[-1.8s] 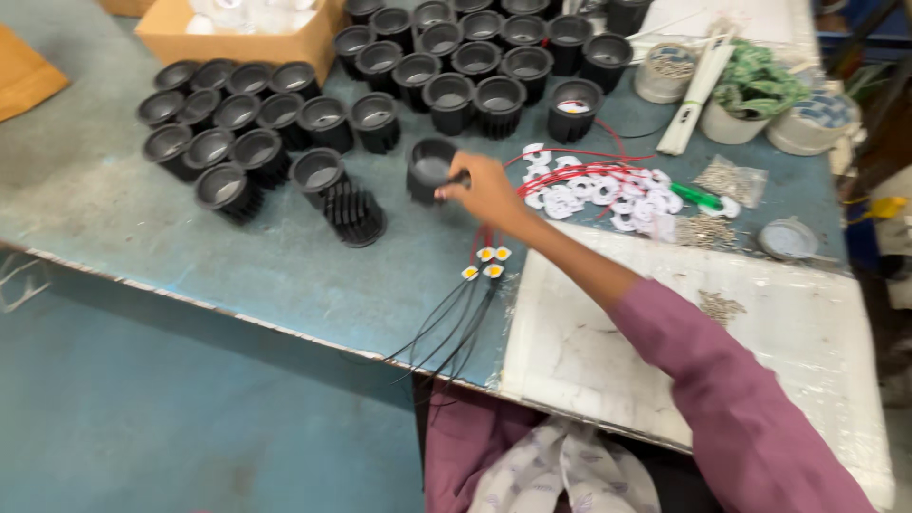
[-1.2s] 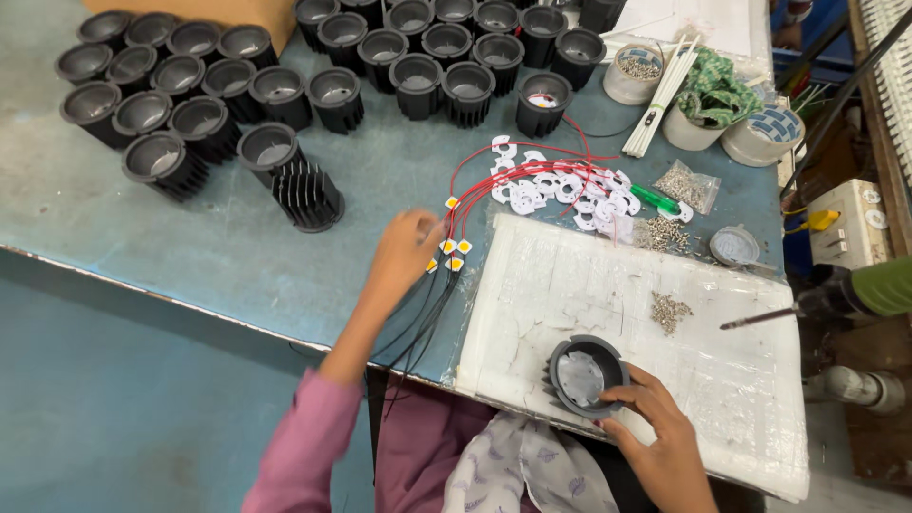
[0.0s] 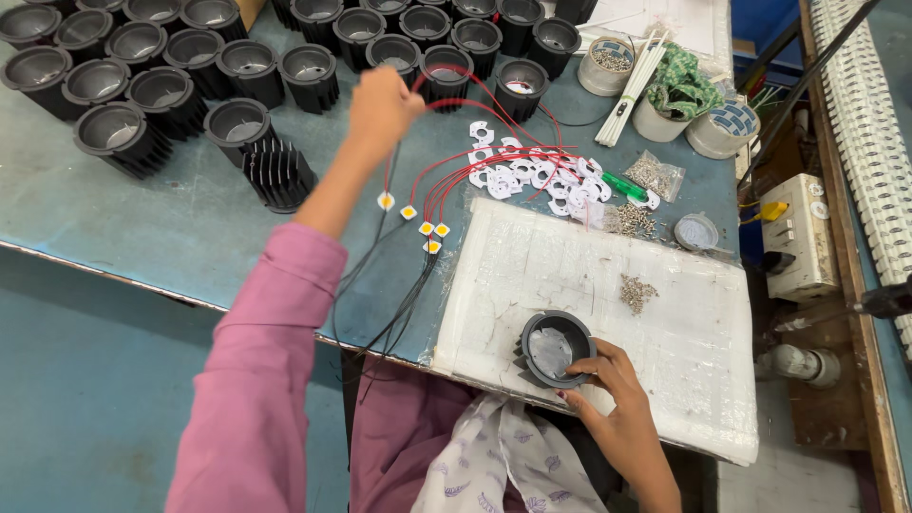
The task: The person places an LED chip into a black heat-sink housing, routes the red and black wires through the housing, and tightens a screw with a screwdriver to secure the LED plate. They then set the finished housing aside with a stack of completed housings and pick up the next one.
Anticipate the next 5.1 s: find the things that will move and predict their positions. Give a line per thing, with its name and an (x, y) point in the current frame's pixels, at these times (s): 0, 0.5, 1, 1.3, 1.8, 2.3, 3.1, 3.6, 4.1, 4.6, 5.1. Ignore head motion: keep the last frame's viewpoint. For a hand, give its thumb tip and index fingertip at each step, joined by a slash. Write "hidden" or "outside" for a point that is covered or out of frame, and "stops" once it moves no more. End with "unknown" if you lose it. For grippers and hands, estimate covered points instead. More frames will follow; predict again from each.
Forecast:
LED chip with red and black wires: hidden hidden (425, 34) (571, 299) (583, 469) (608, 444) (630, 410) stops
small paste spatula: (718, 249) (718, 249) (718, 249) (718, 249) (718, 249) (718, 249) (713, 244) (714, 223) (714, 234) (718, 240) (718, 246)
right hand: (563, 394)/(571, 371) (575, 395)/(574, 363) (633, 316)/(654, 273) (576, 322)/(588, 292) (597, 476)/(592, 484) (742, 346)/(745, 347) (708, 257)/(711, 245) (720, 233)/(709, 224) (718, 235)/(705, 232) (720, 234)/(714, 236) (732, 245)/(725, 242)

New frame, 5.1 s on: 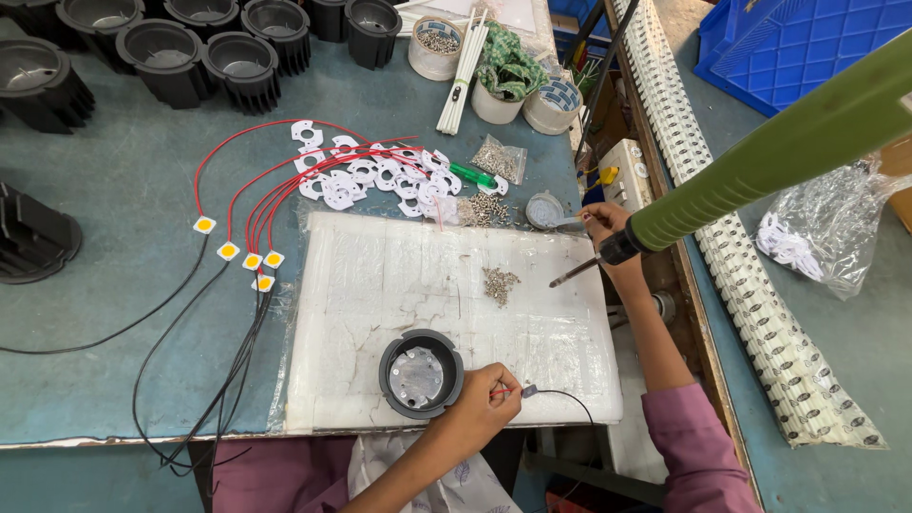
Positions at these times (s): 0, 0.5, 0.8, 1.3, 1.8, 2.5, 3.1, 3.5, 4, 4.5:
LED chip with red and black wires: (529, 390) (528, 389) (528, 388) (523, 378) (523, 380) (522, 380) (526, 386) (530, 384) (535, 395) (532, 458)
small paste spatula: (567, 221) (560, 230) (573, 224) (623, 289) (538, 378) (530, 384) (535, 388) (550, 304) (565, 218) (562, 222)
left hand: (518, 396)/(512, 397) (520, 394)/(511, 397) (517, 392)/(510, 398) (512, 386)/(509, 393) (512, 385)/(510, 395) (511, 385)/(512, 393) (513, 383)/(517, 395) (513, 385)/(519, 395) (517, 401)/(516, 407) (512, 467)/(508, 464)
right hand: (583, 211)/(577, 209) (577, 226)/(571, 223) (594, 218)/(584, 217) (647, 302)/(637, 294) (559, 408)/(561, 391) (545, 417)/(541, 401) (561, 422)/(550, 402) (618, 379)/(607, 382) (580, 217)/(578, 212) (622, 394)/(611, 383)

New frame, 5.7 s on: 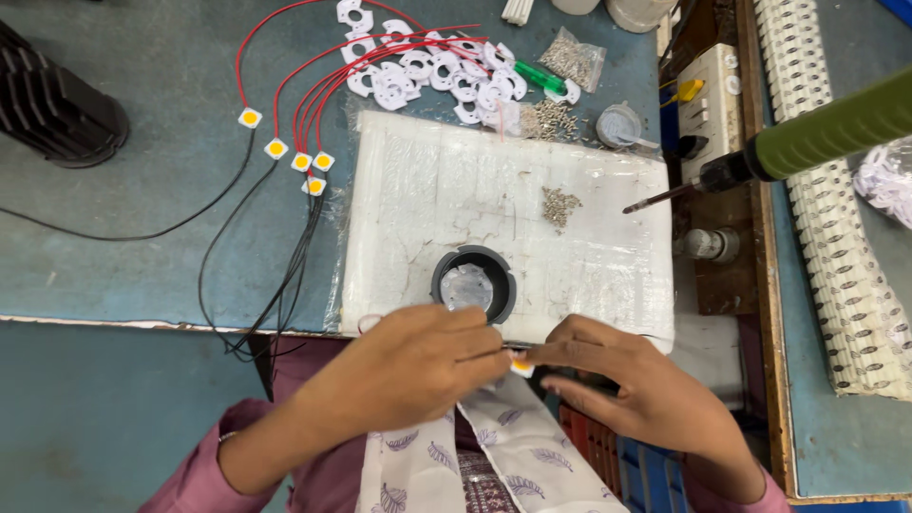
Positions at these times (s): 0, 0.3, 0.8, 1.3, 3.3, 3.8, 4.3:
black finned heat-sink housing: (473, 285) (473, 285) (473, 285) (483, 290) (481, 310) stops
LED chip with red and black wires: (522, 366) (492, 294) (477, 290) (479, 291) (477, 308) (475, 305) (475, 313)
white plastic LED holder plate: hidden hidden hidden hidden hidden (520, 241) (478, 299)
left hand: (478, 381)/(493, 366) (438, 305)/(438, 296) (439, 285)/(445, 265) (475, 347)/(441, 246) (473, 363)/(470, 269) (471, 354)/(466, 265) (479, 360)/(460, 273)
right hand: (552, 390)/(524, 355) (558, 324)/(494, 290) (527, 321)/(484, 284) (515, 229)/(497, 200) (477, 124)/(491, 114) (560, 238)/(552, 230) (500, 321)/(501, 310)

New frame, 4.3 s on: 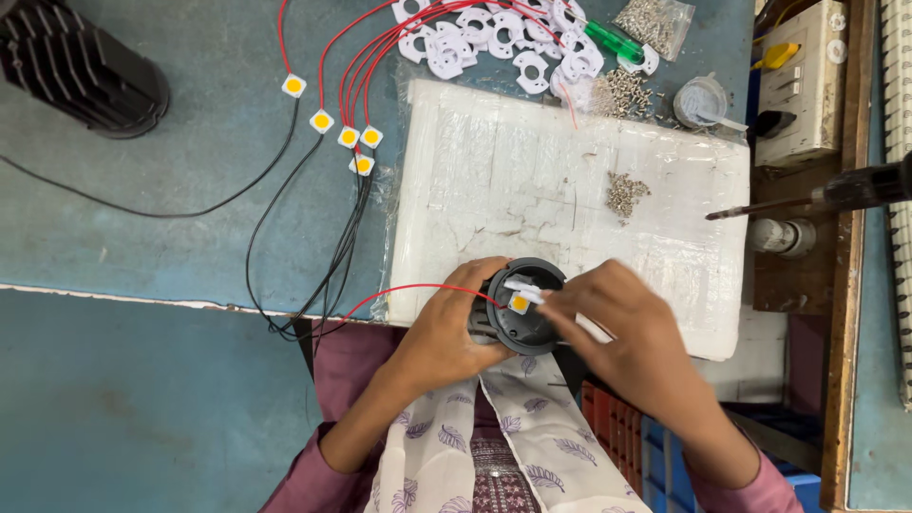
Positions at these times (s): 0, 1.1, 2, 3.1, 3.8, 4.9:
white plastic LED holder plate: (524, 291) hidden (522, 320) (522, 327) (513, 317) (515, 323)
left hand: (519, 351)/(505, 260) (510, 305)/(513, 289) (501, 316)/(512, 298) (505, 306)/(509, 292) (492, 300)/(506, 288) (502, 305)/(520, 285)
right hand: (547, 316)/(550, 305) (513, 350)/(538, 296) (480, 353)/(512, 292) (509, 358)/(502, 282) stops

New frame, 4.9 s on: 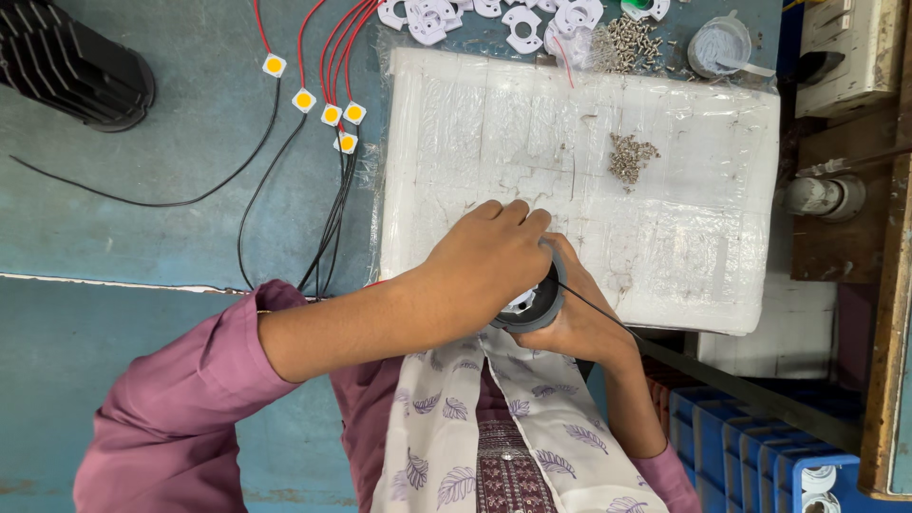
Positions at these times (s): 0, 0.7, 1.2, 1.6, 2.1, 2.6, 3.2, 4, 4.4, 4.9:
left hand: (505, 281)/(523, 260) (511, 273)/(522, 263) (509, 274)/(522, 259) (505, 276)/(515, 263) (505, 273)/(519, 259) (501, 278)/(518, 261) (494, 287)/(507, 264) (482, 295)/(494, 267) (480, 300)/(486, 271) (482, 312)/(490, 279)
right hand: (517, 335)/(511, 258) (513, 332)/(513, 258) (514, 334)/(514, 259) (515, 336)/(514, 258) (514, 338)/(513, 259) (528, 312)/(521, 241) (539, 319)/(502, 249) (495, 332)/(519, 249) (495, 329)/(511, 256) (480, 328)/(508, 269)

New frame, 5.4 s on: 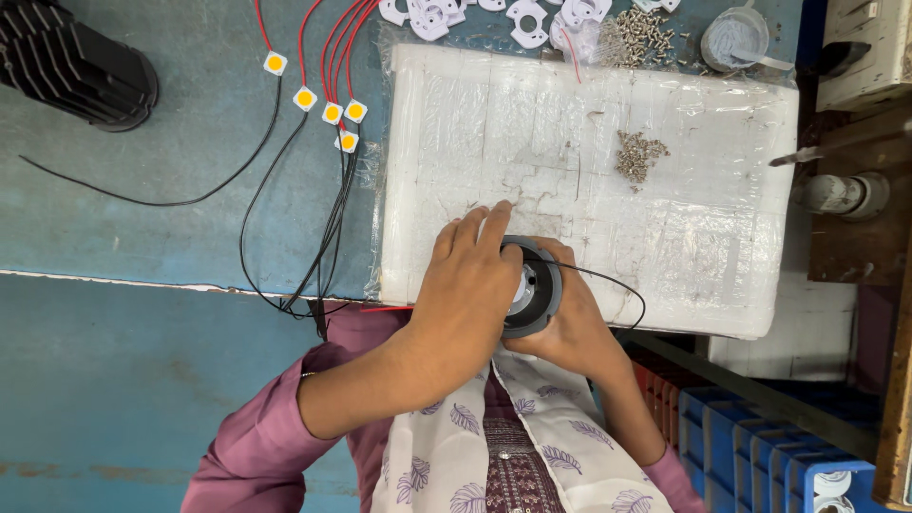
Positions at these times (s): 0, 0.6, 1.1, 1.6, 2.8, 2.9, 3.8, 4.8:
black finned heat-sink housing: (519, 286) (519, 290) (519, 289) (520, 287) (534, 282) (533, 282) (540, 277) (554, 272)
green electric screwdriver: outside outside outside outside outside outside hidden (782, 283)
left hand: (486, 296)/(503, 249) (494, 299)/(513, 250) (492, 296)/(512, 265) (486, 294)/(510, 268) (512, 291)/(526, 264) (512, 290)/(526, 264) (516, 286)/(529, 263) (535, 284)/(545, 261)
right hand: (497, 340)/(511, 254) (495, 341)/(515, 251) (517, 341)/(508, 262) (655, 334)/(644, 305) (541, 292)/(541, 271) (542, 291)/(541, 269) unknown

